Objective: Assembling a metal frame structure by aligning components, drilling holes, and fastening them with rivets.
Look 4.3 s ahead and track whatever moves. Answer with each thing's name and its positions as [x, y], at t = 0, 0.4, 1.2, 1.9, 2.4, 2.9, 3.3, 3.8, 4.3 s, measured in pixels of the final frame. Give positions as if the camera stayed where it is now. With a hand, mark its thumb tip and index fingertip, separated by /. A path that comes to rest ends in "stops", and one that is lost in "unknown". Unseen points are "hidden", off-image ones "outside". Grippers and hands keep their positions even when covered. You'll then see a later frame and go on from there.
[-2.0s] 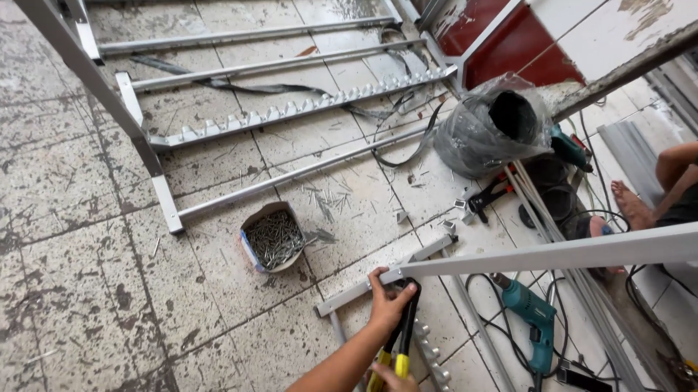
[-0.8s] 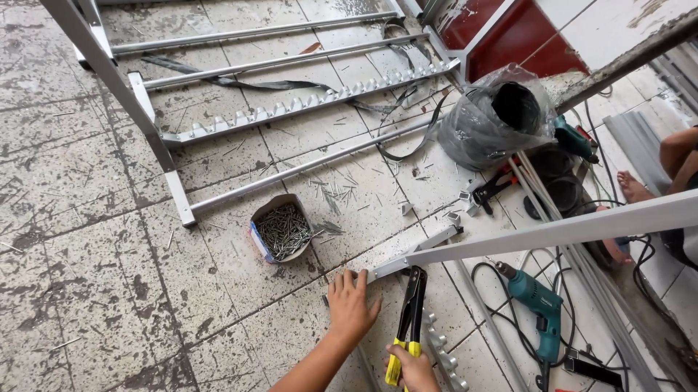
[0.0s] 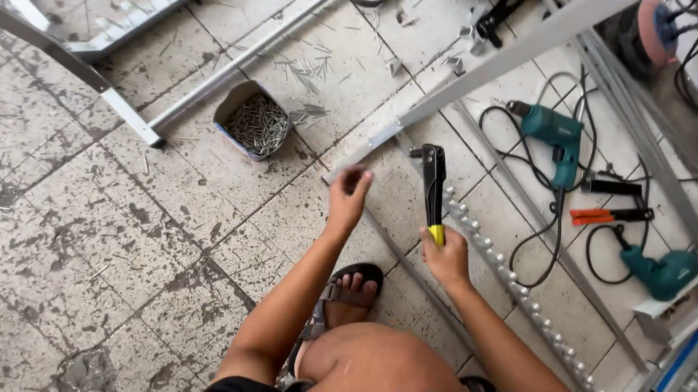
black hand riveter with yellow grips: [434, 194] [360, 192] [378, 241] [384, 239] [383, 237] [388, 238] [374, 241] stops
left hand: [375, 173]/[366, 167] [378, 167]/[361, 172] [250, 119]/[259, 118] [281, 107]/[281, 110] [246, 100]/[252, 115] [284, 130]/[284, 129] [334, 194]/[346, 190] stops
right hand: [419, 232]/[420, 247] [390, 251]/[392, 261] [377, 240]/[384, 259] [381, 243]/[386, 259] [379, 240]/[387, 259] [382, 242]/[383, 255] [364, 241]/[371, 253] [366, 246]/[371, 257] [369, 248]/[374, 259]

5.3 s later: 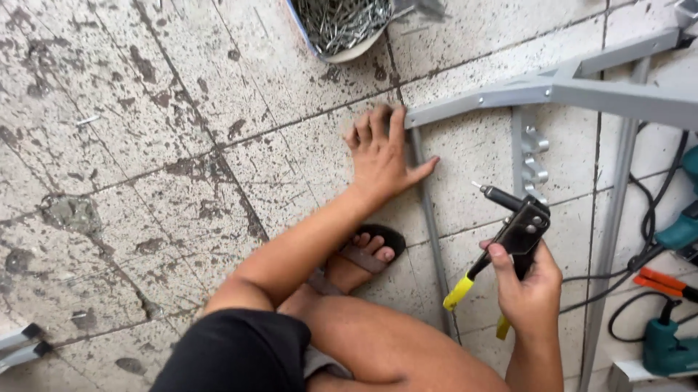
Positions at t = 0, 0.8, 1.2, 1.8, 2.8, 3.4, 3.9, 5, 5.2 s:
black hand riveter with yellow grips: [505, 245] [491, 224] [484, 197] [467, 174] [438, 160] [434, 172] [429, 207] [425, 185] [428, 186]
small silver blind rivet: [477, 185] [447, 167] [440, 133] hidden hidden hidden hidden hidden hidden
left hand: [436, 155]/[401, 106] [429, 141]/[406, 100] [432, 168]/[431, 135] [426, 196]/[428, 182] [443, 123]/[474, 145] [417, 111]/[440, 142] [424, 131]/[433, 158] [400, 116]/[421, 141] [396, 113]/[416, 137]
right hand: [496, 242]/[500, 229] [478, 222]/[482, 216] [474, 193]/[489, 191] [457, 181]/[476, 172] [426, 182]/[463, 152] [427, 241]/[435, 237] [426, 282]/[440, 288] [418, 255]/[428, 248] [427, 262]/[436, 259]

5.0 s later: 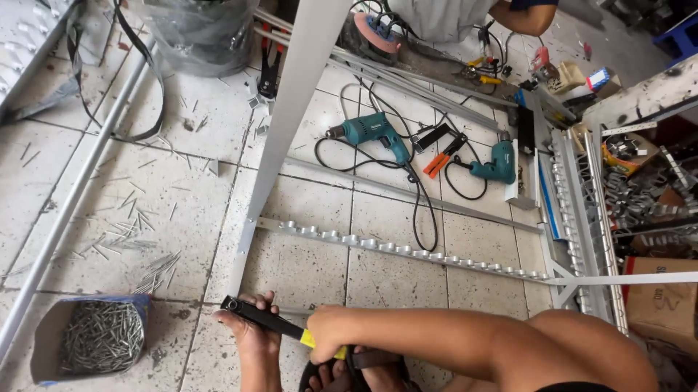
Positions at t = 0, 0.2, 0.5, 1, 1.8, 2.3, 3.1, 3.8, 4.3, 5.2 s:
black hand riveter with yellow grips: [275, 323] [273, 324] [275, 324] [276, 319] [245, 281] outside [292, 382] [314, 340] [327, 337] [416, 190]
small silver blind rivet: hidden hidden hidden hidden hidden hidden hidden hidden [336, 270] [373, 144]
left hand: [219, 321]/[253, 307] [217, 321]/[250, 308] [215, 315]/[250, 304] [219, 316]/[253, 305] [265, 278]/[239, 267] outside outside/[277, 374] [314, 366]/[302, 329] [324, 365]/[316, 328] [462, 151]/[435, 175]
right hand: [312, 358]/[321, 343] [299, 363]/[319, 346] [312, 347]/[317, 336] [301, 372]/[316, 339] [319, 311]/[332, 298] [130, 332]/[123, 344] [80, 345]/[83, 338] [307, 269]/[309, 270] [331, 253]/[330, 255] [395, 240]/[394, 257]

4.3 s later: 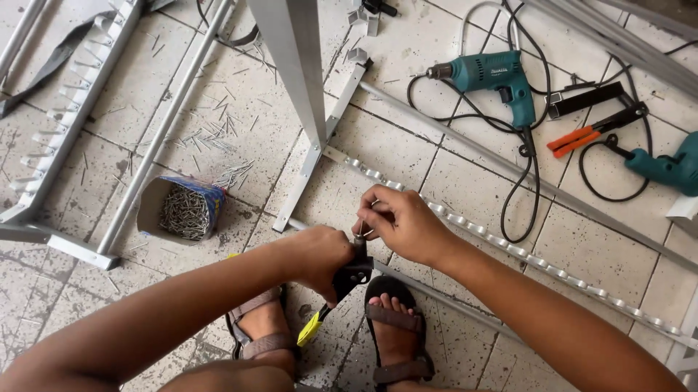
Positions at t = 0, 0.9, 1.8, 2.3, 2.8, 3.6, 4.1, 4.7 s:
black hand riveter with yellow grips: [341, 283] [488, 170] [500, 155] [518, 157] [498, 172] [492, 168] [490, 156] [418, 88]
small silver blind rivet: [360, 229] [450, 93] [455, 97] hidden hidden [451, 90] hidden hidden
left hand: [329, 306]/[336, 271] [576, 135]/[520, 159] [597, 163]/[530, 103] [611, 172]/[522, 52] [543, 200]/[513, 83] [521, 144]/[459, 84] [420, 112]/[394, 94] [420, 133]/[426, 113]
right hand: [361, 209]/[361, 211] [442, 218]/[437, 235] [434, 204]/[429, 201] [433, 204]/[432, 204] [451, 227]/[434, 204] [462, 235]/[453, 210] [479, 191]/[470, 184] [431, 108]/[434, 126]

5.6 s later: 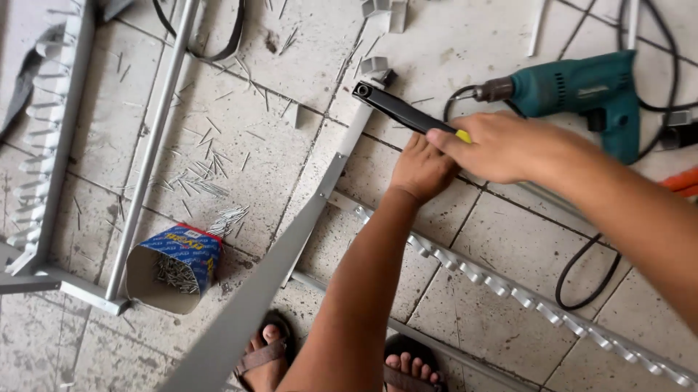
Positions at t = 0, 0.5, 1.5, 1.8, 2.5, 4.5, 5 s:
black hand riveter with yellow grips: [420, 120] [415, 134] [406, 148] [407, 134] [397, 153] [584, 282] [461, 388]
left hand: [456, 162]/[456, 152] [341, 113]/[393, 112] [373, 91]/[403, 107] [372, 90]/[402, 106] [367, 99]/[398, 112] [469, 300]/[461, 265] [384, 230]/[297, 195]
right hand: [429, 133]/[450, 127] [421, 159]/[452, 177] [439, 195]/[449, 201] [400, 215]/[427, 202] [437, 189]/[433, 207] [574, 321]/[582, 355] outside

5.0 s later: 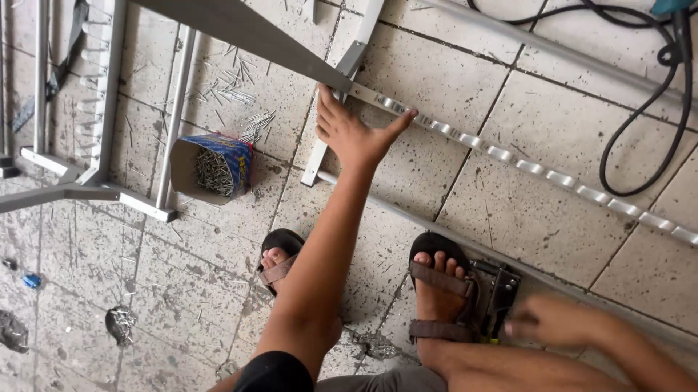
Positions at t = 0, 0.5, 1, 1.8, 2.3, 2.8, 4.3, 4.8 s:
left hand: [407, 115]/[319, 86] [400, 111]/[332, 96] [402, 110]/[324, 91] [378, 120]/[323, 105] [371, 121]/[324, 106] [373, 125]/[325, 107] [372, 107]/[345, 102] [366, 99]/[347, 91]

